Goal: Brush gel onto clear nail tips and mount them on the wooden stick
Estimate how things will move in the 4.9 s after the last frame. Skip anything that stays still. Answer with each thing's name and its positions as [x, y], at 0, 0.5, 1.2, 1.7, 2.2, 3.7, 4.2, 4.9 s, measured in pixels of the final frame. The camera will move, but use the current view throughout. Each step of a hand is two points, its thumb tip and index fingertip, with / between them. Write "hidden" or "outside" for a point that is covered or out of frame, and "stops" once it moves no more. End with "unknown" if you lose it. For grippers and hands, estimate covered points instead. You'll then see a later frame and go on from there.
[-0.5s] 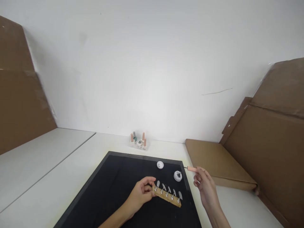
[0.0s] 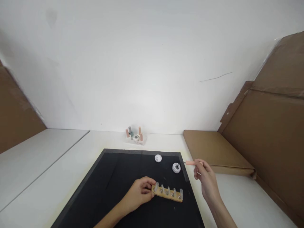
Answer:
gel brush with peach handle: [191, 163] [191, 164] [191, 164] [191, 164] [191, 165] [164, 192] [163, 193] [176, 194]
clear nail tip on metal stand: [156, 186] [156, 188] [155, 186] [154, 184] [154, 182] hidden hidden [147, 173]
left hand: [157, 197]/[156, 187] [157, 189]/[158, 186] [156, 188]/[157, 187] [156, 185]/[157, 186] [156, 183]/[157, 179] unknown
right hand: [195, 159]/[192, 160] [194, 159]/[192, 159] [194, 159]/[192, 158] [193, 160]/[192, 158] [192, 159]/[191, 158] [164, 181]/[165, 189] [163, 182]/[163, 189] [172, 183]/[172, 189]

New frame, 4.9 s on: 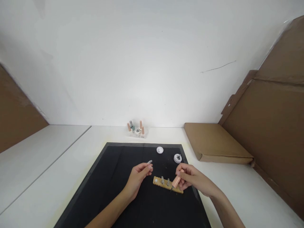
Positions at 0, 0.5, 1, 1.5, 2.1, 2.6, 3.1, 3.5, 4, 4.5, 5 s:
gel brush with peach handle: [177, 180] [179, 178] [179, 172] [178, 171] [178, 170] [185, 158] [185, 156] [185, 156] [185, 157] [190, 156] [193, 151]
clear nail tip on metal stand: [150, 163] [153, 170] [157, 179] [156, 177] [156, 175] [156, 174] [157, 174] [157, 174] [157, 174] [154, 172] [157, 159]
left hand: [151, 164]/[153, 161] [156, 169]/[157, 171] [160, 181]/[158, 181] [161, 180]/[157, 182] [157, 174]/[158, 180] [156, 172]/[158, 179] [162, 178]/[158, 180] [162, 177]/[159, 179] [162, 178]/[159, 179] [159, 175]/[156, 178] [160, 165]/[157, 166]
right hand: [174, 170]/[174, 176] [176, 168]/[176, 173] [178, 163]/[178, 169] [177, 162]/[177, 167] [177, 162]/[177, 167] [185, 153]/[183, 155] [183, 155]/[183, 153] [182, 156]/[183, 154] [184, 155]/[184, 153] [191, 152]/[190, 151] [199, 143]/[194, 150]

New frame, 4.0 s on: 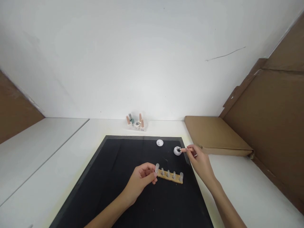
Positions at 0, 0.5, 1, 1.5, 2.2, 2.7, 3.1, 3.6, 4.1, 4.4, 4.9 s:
gel brush with peach handle: [186, 150] [191, 150] [198, 146] [259, 147] [223, 143] [224, 144] [226, 146] [230, 136] [237, 143] hidden [245, 161]
clear nail tip on metal stand: [157, 168] [154, 167] [157, 155] [174, 162] [173, 155] [172, 156] [171, 155] [170, 152] [168, 147] [172, 149] [180, 148]
left hand: [162, 172]/[159, 173] [159, 170]/[156, 172] [161, 161]/[157, 162] [186, 173]/[170, 172] [181, 159]/[171, 165] [173, 157]/[172, 166] [174, 156]/[171, 166] [174, 153]/[169, 159] [171, 148]/[167, 152] [176, 153]/[174, 159] [184, 149]/[180, 158]
right hand: [185, 148]/[185, 147] [192, 145]/[191, 144] [205, 137]/[198, 144] [285, 135]/[262, 133] [246, 135]/[228, 136] [247, 141]/[234, 144] [242, 145]/[242, 150] [246, 137]/[238, 128] [246, 126]/[244, 139] unknown

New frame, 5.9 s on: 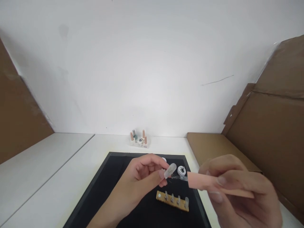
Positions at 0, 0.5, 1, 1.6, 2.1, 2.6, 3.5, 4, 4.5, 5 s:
gel brush with peach handle: [214, 184] [211, 179] [223, 182] [215, 182] [215, 178] [217, 181] [216, 180] [218, 184] [216, 182] [220, 182]
clear nail tip on metal stand: [170, 170] [174, 177] [172, 181] [182, 182] [182, 191] [181, 187] [181, 183] [180, 182] [185, 188] [180, 184]
left hand: [171, 168]/[171, 172] [174, 176]/[174, 179] [171, 177]/[172, 183] [173, 178]/[180, 181] [172, 184]/[180, 186] [179, 183]/[185, 189] [181, 178]/[185, 180] [172, 174]/[180, 180] [174, 180]/[185, 183] [171, 177]/[180, 182]
right hand: [208, 179]/[217, 188] [205, 177]/[214, 184] [218, 179]/[225, 175] [211, 183]/[211, 181] [211, 177]/[211, 175] [216, 186]/[210, 175] [215, 182]/[211, 181] [222, 187]/[213, 182] [214, 180]/[209, 178] [221, 183]/[214, 177]

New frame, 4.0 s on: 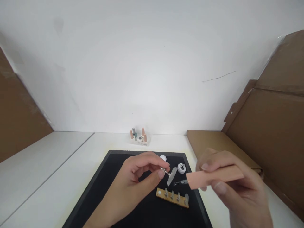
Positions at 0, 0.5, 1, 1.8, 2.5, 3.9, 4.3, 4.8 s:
gel brush with peach handle: [210, 177] [209, 176] [212, 176] [210, 174] [209, 177] [206, 170] [205, 171] [203, 171]
clear nail tip on metal stand: [171, 177] [176, 183] [171, 179] [176, 189] [179, 180] [170, 172] [171, 173] [173, 173]
left hand: [164, 168]/[171, 174] [166, 174]/[176, 178] [163, 172]/[172, 177] [168, 178]/[178, 181] [168, 172]/[179, 175] [167, 172]/[173, 174] [172, 174]/[175, 173] [175, 173]/[179, 178]
right hand: [214, 180]/[205, 175] [206, 173]/[202, 171] [214, 177]/[207, 170] [208, 174]/[202, 170] [209, 181]/[204, 175] [201, 169]/[198, 165] [202, 172]/[197, 166] [196, 169]/[196, 167]

